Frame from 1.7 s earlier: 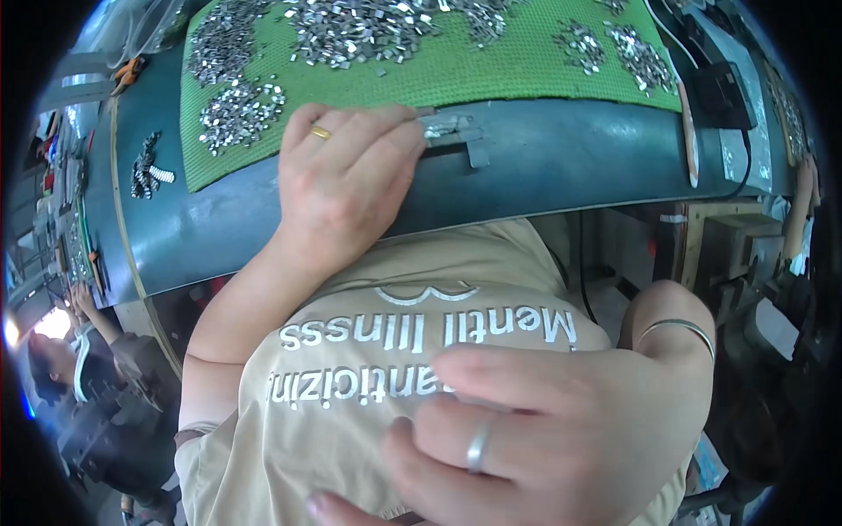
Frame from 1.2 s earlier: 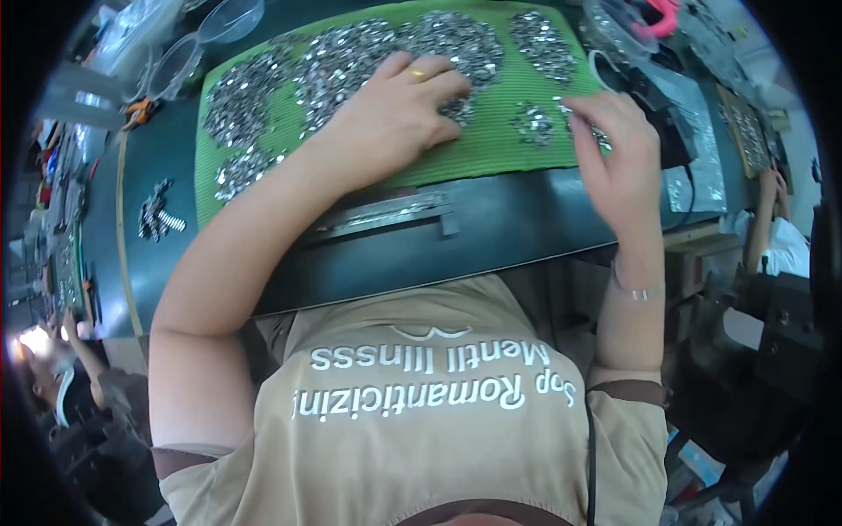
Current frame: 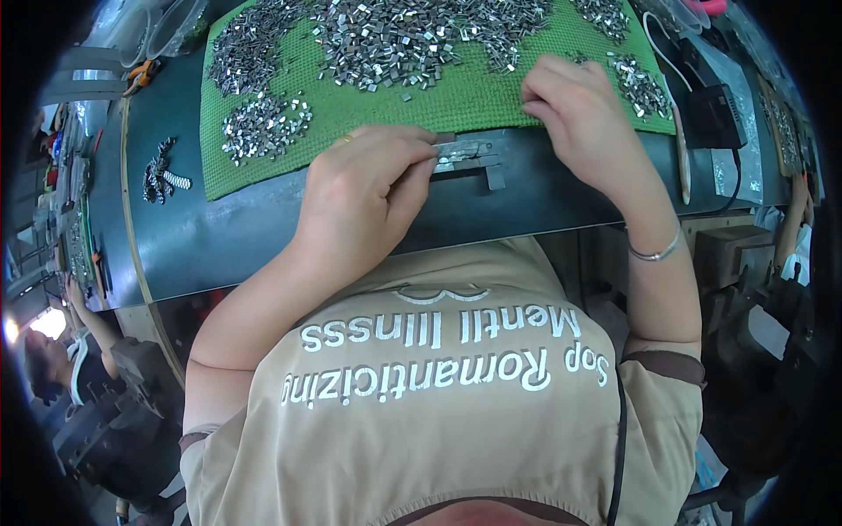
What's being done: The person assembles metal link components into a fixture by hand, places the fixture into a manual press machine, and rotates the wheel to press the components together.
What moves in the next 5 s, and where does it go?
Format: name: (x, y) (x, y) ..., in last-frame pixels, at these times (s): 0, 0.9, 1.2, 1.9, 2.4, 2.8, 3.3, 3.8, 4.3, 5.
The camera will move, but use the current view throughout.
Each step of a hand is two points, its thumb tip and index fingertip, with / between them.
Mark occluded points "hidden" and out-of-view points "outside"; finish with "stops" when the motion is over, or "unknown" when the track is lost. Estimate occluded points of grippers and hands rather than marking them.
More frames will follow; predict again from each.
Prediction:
small bunch of metal link pieces: hidden hidden (240, 39) (362, 122) (352, 121) stops
left hand: (421, 164)/(428, 154) (246, 47)/(239, 36) (244, 35)/(247, 26) (365, 112)/(378, 98) (317, 104)/(320, 87) (336, 163)/(337, 148) (364, 176)/(362, 166) (317, 140)/(308, 140) (332, 138)/(329, 138) (359, 170)/(358, 156)
right hand: (531, 103)/(536, 102) (489, 142)/(486, 136) (474, 154)/(471, 148) (477, 153)/(472, 145) (397, 112)/(405, 115) (430, 108)/(438, 109) (430, 106)/(444, 106) (431, 159)/(444, 157) (449, 174)/(434, 160) (401, 115)/(396, 115)

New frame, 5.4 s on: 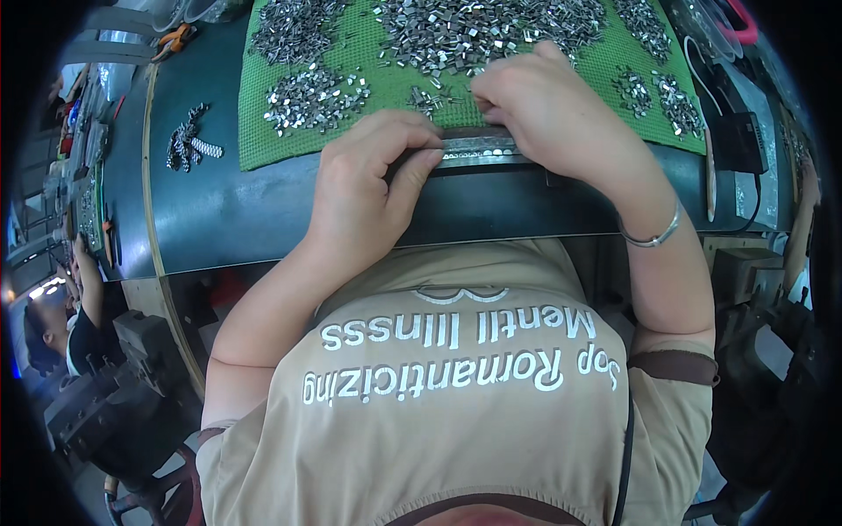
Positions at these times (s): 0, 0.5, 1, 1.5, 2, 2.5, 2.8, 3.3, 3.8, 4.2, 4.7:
left hand: (432, 159)/(431, 146) (419, 137)/(422, 109) (380, 92)/(384, 80) (390, 98)/(395, 76) (443, 153)/(443, 149) (427, 167)/(435, 158) (430, 166)/(440, 159) (432, 157)/(437, 145) (432, 172)/(447, 150) (382, 84)/(413, 73) (393, 87)/(388, 79)
right hand: (499, 117)/(492, 117) (498, 106)/(506, 109) (491, 139)/(493, 138) (488, 150)/(487, 143) (485, 155)/(492, 148) (470, 120)/(485, 121) (451, 107)/(474, 103) (454, 96)/(465, 102) (464, 106)/(478, 110) (483, 123)/(486, 125) (476, 156)/(484, 157)

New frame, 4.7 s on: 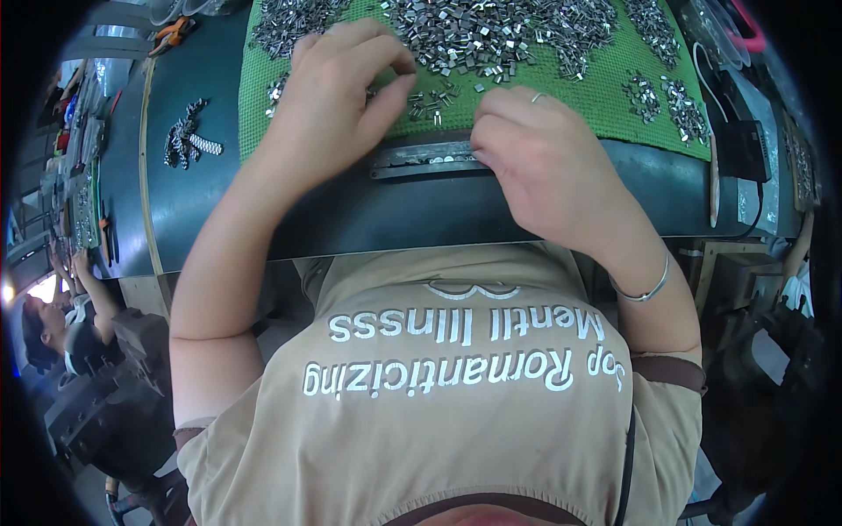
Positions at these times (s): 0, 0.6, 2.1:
long metal assembly fixture: (445, 159) (476, 152) (746, 300)
left hand: (402, 85)/(398, 77) (454, 175)/(465, 160) (709, 353)/(755, 273)
right hand: (487, 158)/(494, 159) (504, 213)/(508, 147) (707, 490)/outside

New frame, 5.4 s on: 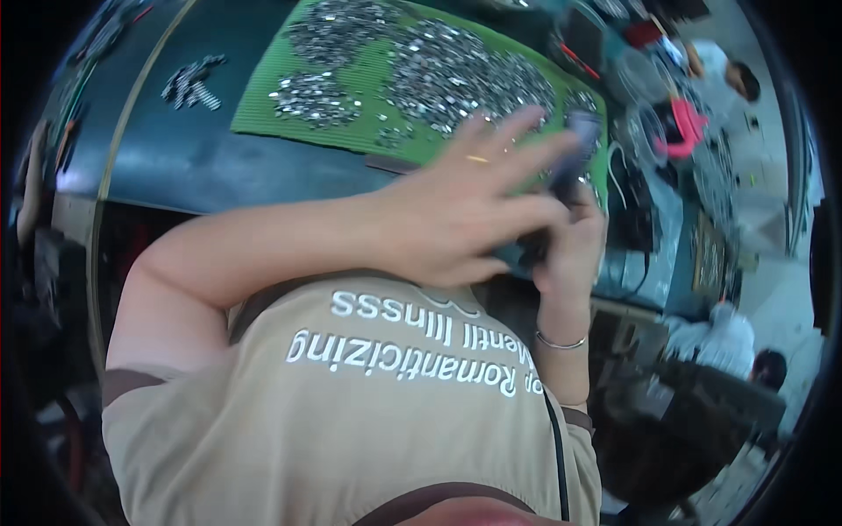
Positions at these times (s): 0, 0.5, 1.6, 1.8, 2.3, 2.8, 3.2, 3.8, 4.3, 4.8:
long metal assembly fixture: (563, 178) (420, 180) (403, 185) (422, 187) (341, 164) stops
left hand: (496, 258)/(554, 213) (377, 148)/(376, 136) (385, 172)/(382, 162) (397, 176)/(392, 165) (260, 122)/(266, 108) (284, 122)/(288, 113) (281, 115)/(285, 113) (291, 124)/(295, 114) (373, 160)/(375, 152) (360, 181)/(381, 170)
right hand: (537, 191)/(543, 174) (448, 201)/(462, 156) (449, 210)/(468, 178) (447, 213)/(471, 177) (391, 128)/(384, 114) (378, 99)/(377, 104) (392, 99)/(388, 100) (372, 91)/(373, 93) (373, 89)/(371, 91) (480, 158)/(481, 160)

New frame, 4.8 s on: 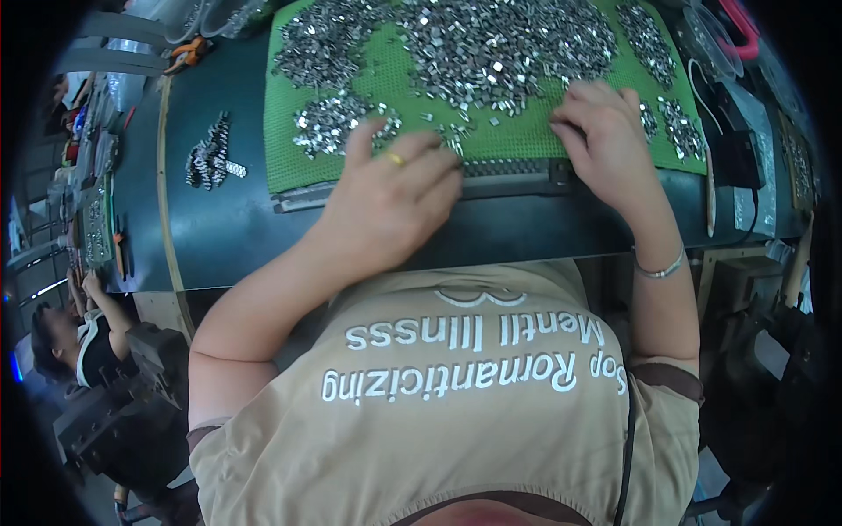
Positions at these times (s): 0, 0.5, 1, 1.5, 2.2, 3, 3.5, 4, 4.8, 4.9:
left hand: (434, 198)/(453, 180) (367, 107)/(378, 101) (440, 160)/(438, 148) (426, 175)/(435, 141) (370, 104)/(371, 95) (381, 105)/(383, 93) (458, 172)/(465, 160) (455, 192)/(469, 178) (354, 90)/(354, 80) (360, 94)/(360, 86)
right hand: (559, 126)/(561, 127) (558, 132)/(552, 128) (500, 180)/(494, 167) (491, 166)/(486, 156) (412, 114)/(408, 113) (439, 110)/(432, 104) (517, 174)/(514, 168) (505, 173)/(509, 163) (400, 86)/(398, 87) (402, 85)/(402, 85)

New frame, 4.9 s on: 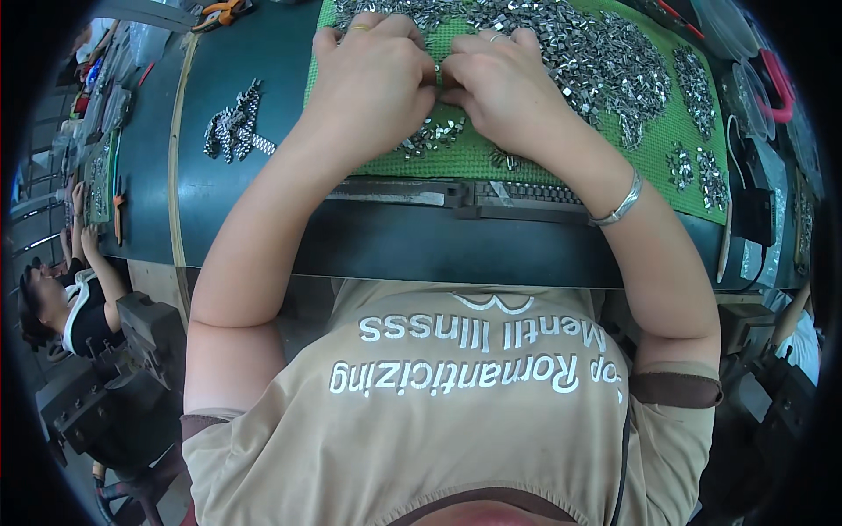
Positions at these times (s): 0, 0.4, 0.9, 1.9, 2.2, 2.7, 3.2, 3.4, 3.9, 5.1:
left hand: (417, 87)/(417, 79) (415, 80)/(419, 73) (538, 195)/(548, 185) (579, 165)/(603, 144) (644, 157)/(676, 135) (613, 184)/(631, 175) (632, 148)/(631, 141) (630, 146)/(627, 138) (565, 178)/(571, 169) (538, 213)/(561, 198)
right hand: (460, 87)/(460, 87) (463, 87)/(456, 88) (576, 201)/(579, 195) (674, 214)/(684, 187) (642, 226)/(651, 189) (683, 190)/(687, 179) (685, 201)/(689, 196) (677, 189)/(680, 189) (679, 195)/(682, 193) (677, 221)/(685, 219)

